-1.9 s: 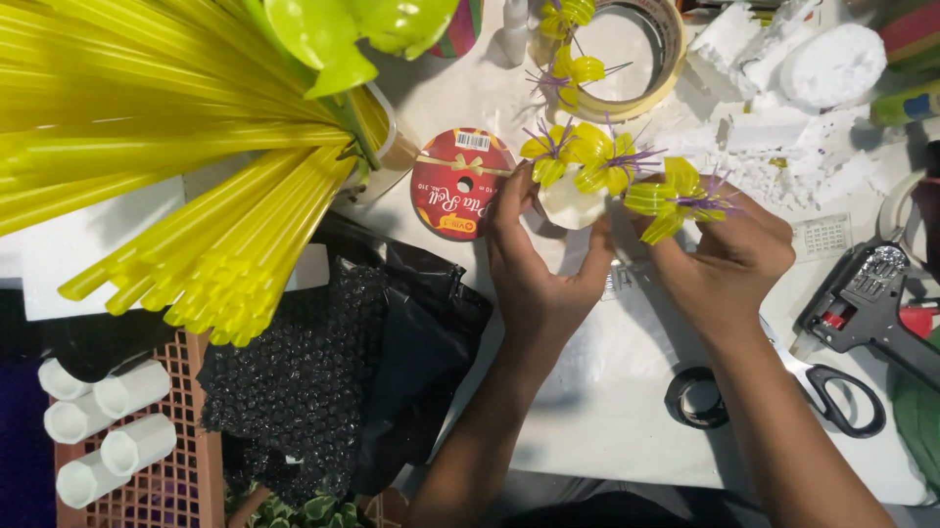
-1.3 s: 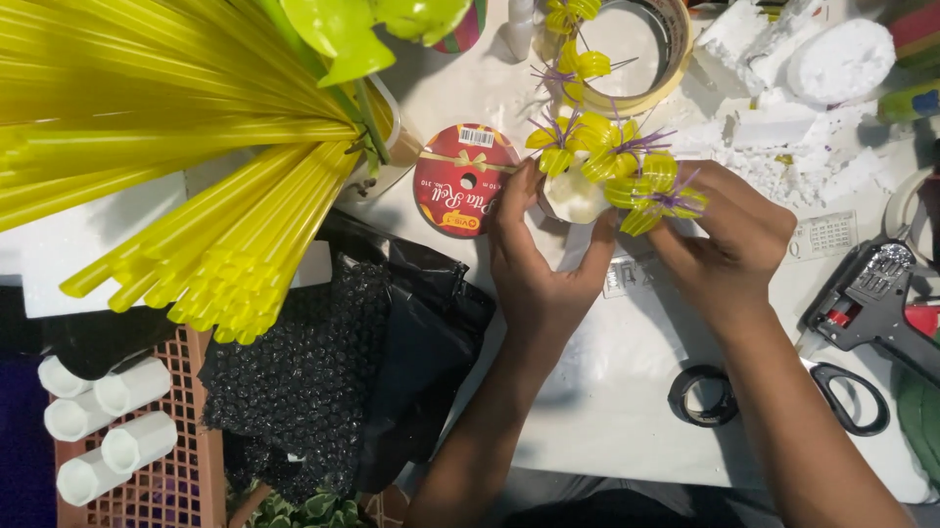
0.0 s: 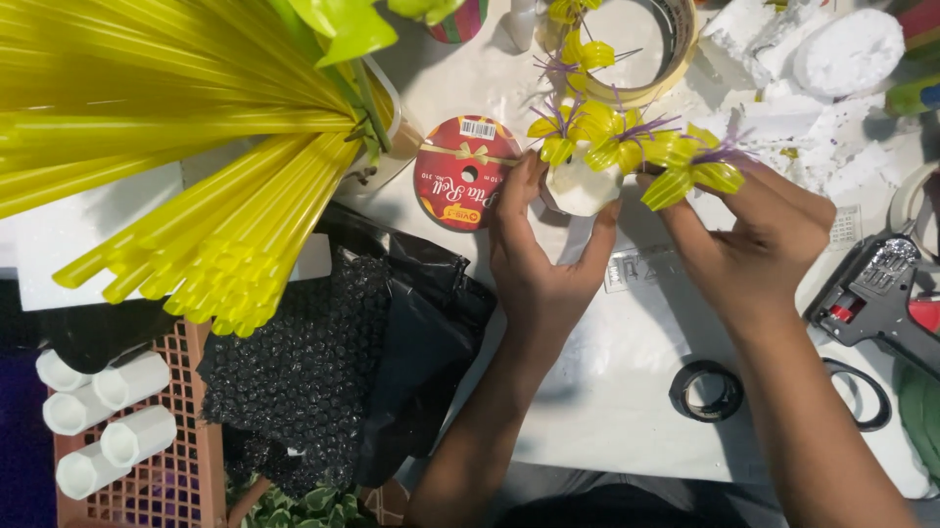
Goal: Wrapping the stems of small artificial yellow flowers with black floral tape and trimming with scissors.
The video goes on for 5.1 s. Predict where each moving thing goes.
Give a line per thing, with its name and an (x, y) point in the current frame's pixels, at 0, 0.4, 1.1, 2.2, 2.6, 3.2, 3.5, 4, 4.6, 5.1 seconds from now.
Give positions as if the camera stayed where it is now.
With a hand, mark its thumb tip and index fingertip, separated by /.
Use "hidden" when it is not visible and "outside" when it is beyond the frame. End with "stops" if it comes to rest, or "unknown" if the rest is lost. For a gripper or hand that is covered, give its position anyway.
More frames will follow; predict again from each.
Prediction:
yellow artificial flower with purple stamens: (690, 164) (653, 179) (667, 159) (644, 181) (652, 177) (638, 180) (637, 179) (656, 174) (686, 156) (671, 167)
right hand: (661, 169)/(676, 164) (644, 186)/(655, 188) (664, 163)/(656, 164) (656, 179)/(646, 182) (632, 181)/(648, 182) (637, 185)/(647, 184) (641, 183)/(645, 179) (645, 170)/(646, 178) (669, 157)/(674, 164) (654, 165)/(659, 172)

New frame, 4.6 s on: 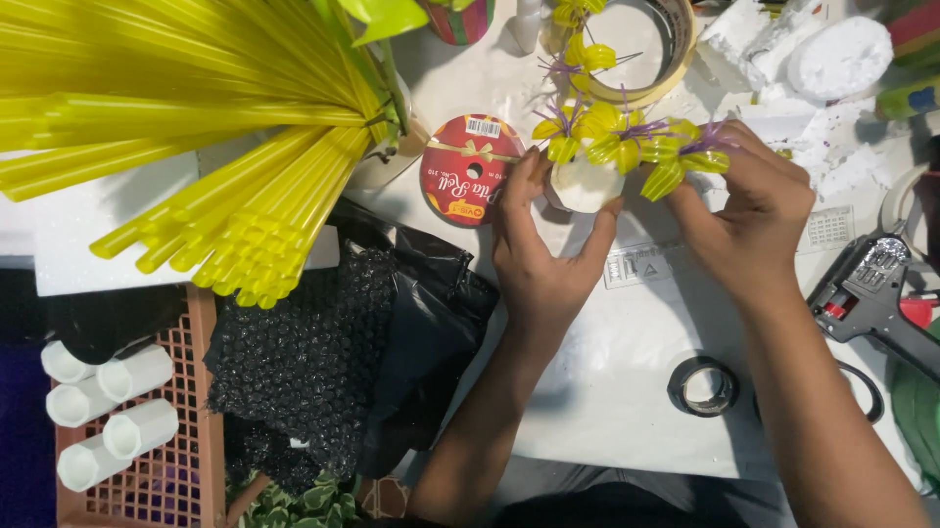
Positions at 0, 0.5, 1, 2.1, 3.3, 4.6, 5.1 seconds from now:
yellow artificial flower with purple stamens: (683, 155) (668, 165) (659, 174) (653, 181) (639, 174) (649, 171) (652, 169)
left hand: (610, 200)/(531, 157) (611, 203)/(532, 158) (607, 202)/(532, 158) (595, 201)/(517, 153) (600, 198)/(536, 155) (618, 178)/(576, 108) (620, 162)/(618, 106)
right hand: (667, 156)/(671, 162) (652, 163)/(656, 170) (656, 173)/(662, 178) (642, 185)/(652, 185) (638, 173)/(639, 167) (646, 175)/(653, 168) (649, 173)/(650, 168)

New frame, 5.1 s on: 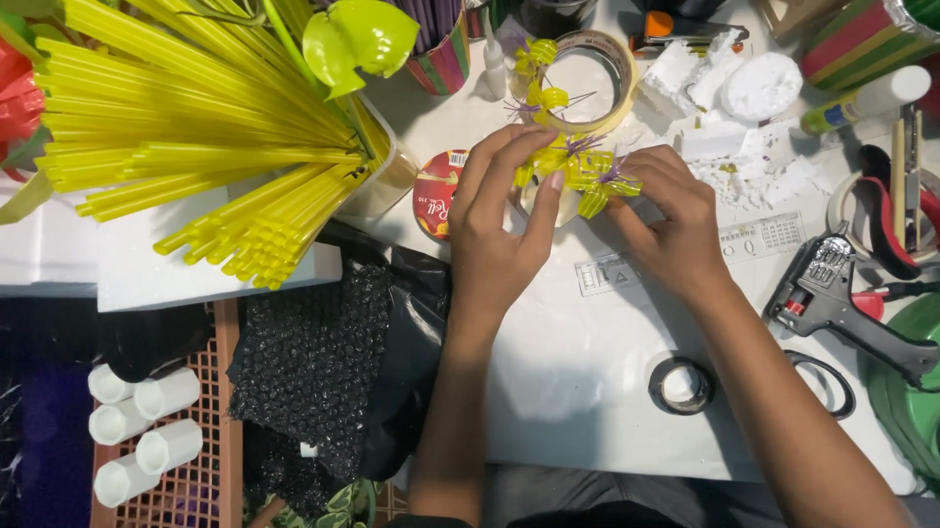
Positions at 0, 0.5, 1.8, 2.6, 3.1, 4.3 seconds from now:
small yellow artificial flower with purple stamens: (529, 167) (528, 168) (520, 182) (530, 186) (527, 179) (520, 178)
left hand: (559, 174)/(551, 130) (558, 165)/(549, 133) (527, 203)/(477, 162) (521, 204)/(486, 172) (519, 198)/(489, 164) (524, 203)/(484, 163)

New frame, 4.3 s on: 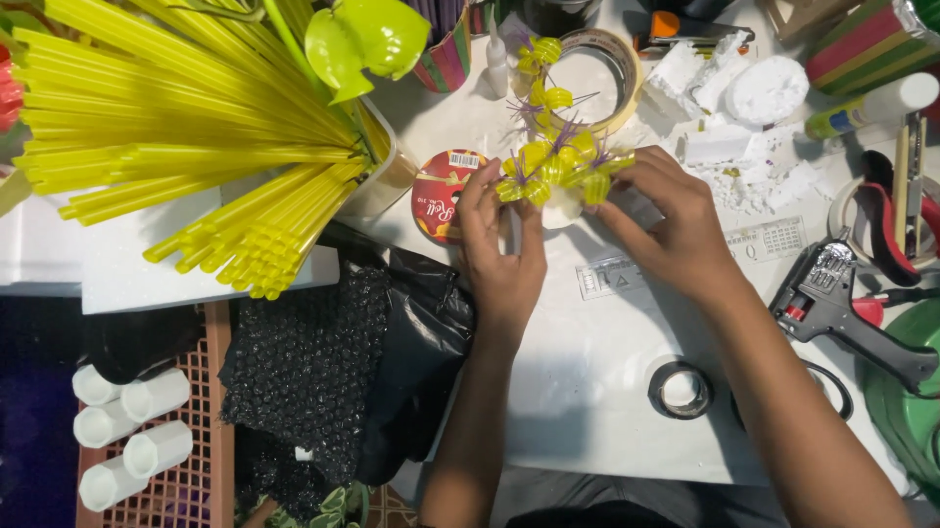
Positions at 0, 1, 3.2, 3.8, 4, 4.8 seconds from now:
small yellow artificial flower on a wire stem: (548, 101) (548, 101) (548, 101) (549, 88) (604, 47) (711, 422)
left hand: (526, 208)/(486, 167) (582, 223)/(489, 155) outside (604, 412)/(573, 398) (605, 418)/(577, 402) (712, 432)/(706, 425)
right hand: (596, 198)/(600, 181) (592, 175)/(588, 171) (685, 162)/(681, 142) (598, 99)/(595, 103) (639, 74)/(633, 74) (732, 442)/(724, 425)

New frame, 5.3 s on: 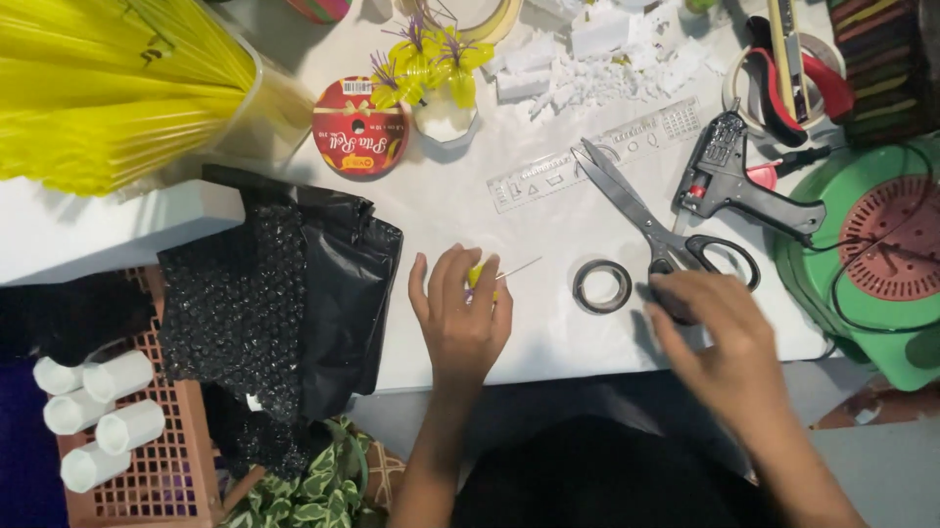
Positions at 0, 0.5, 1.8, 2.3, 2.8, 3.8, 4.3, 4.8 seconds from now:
roll of black floral tape: (601, 286) (609, 304) (609, 351) (625, 352) (657, 349) (616, 319) (563, 262) (570, 258)
left hand: (497, 276)/(493, 261) (592, 335)/(589, 310) (591, 346)/(559, 379) (584, 355)/(573, 384) (593, 352)/(547, 368) (512, 315)/(493, 290) (493, 298)/(480, 276) (495, 296)/(489, 283)
right hand: (649, 309)/(657, 279) (603, 332)/(597, 274) (614, 388)/(601, 325) (600, 381)/(607, 325) (641, 369)/(618, 329) (576, 293)/(580, 300) (516, 277)/(512, 271) (519, 259)/(515, 259)

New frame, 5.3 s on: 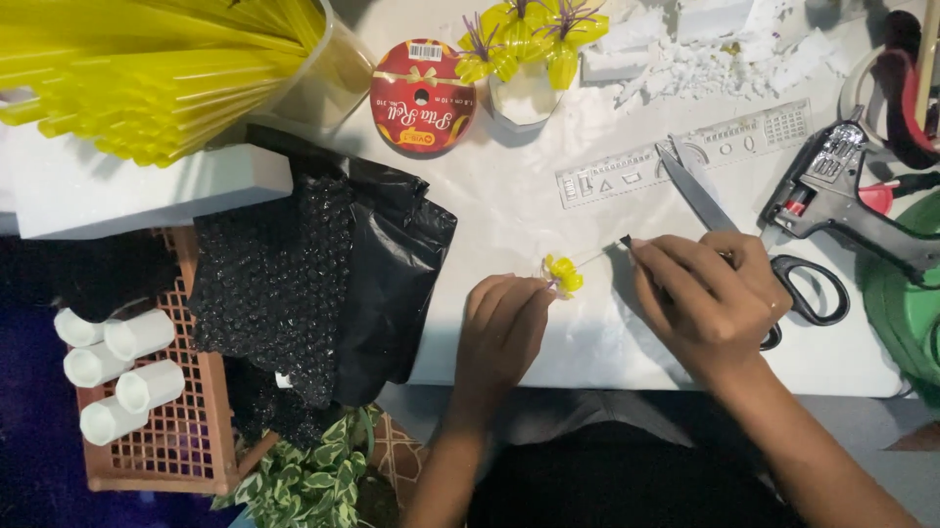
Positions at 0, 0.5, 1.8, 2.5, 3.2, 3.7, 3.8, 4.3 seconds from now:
small yellow artificial flower on a wire stem: (561, 274) (562, 277) (568, 300) (571, 299) (571, 301) (641, 373) (653, 395) (667, 404)
roll of black floral tape: (720, 264) (700, 262) hidden (654, 293) (652, 287) (730, 335) (749, 338) (770, 349)
left hand: (552, 306)/(551, 295) (551, 307)/(553, 299) (558, 337)/(564, 331) (558, 336)/(561, 333) (568, 339)/(563, 332) (645, 320)/(648, 308) (658, 342)/(661, 333) (692, 373)/(667, 357)
right hand: (633, 244)/(638, 251) (618, 245)/(627, 255) (629, 267)/(613, 275) (612, 263)/(619, 280) (610, 267)/(611, 272) (682, 320)/(668, 316) (701, 337)/(685, 337) (726, 358)/(688, 357)

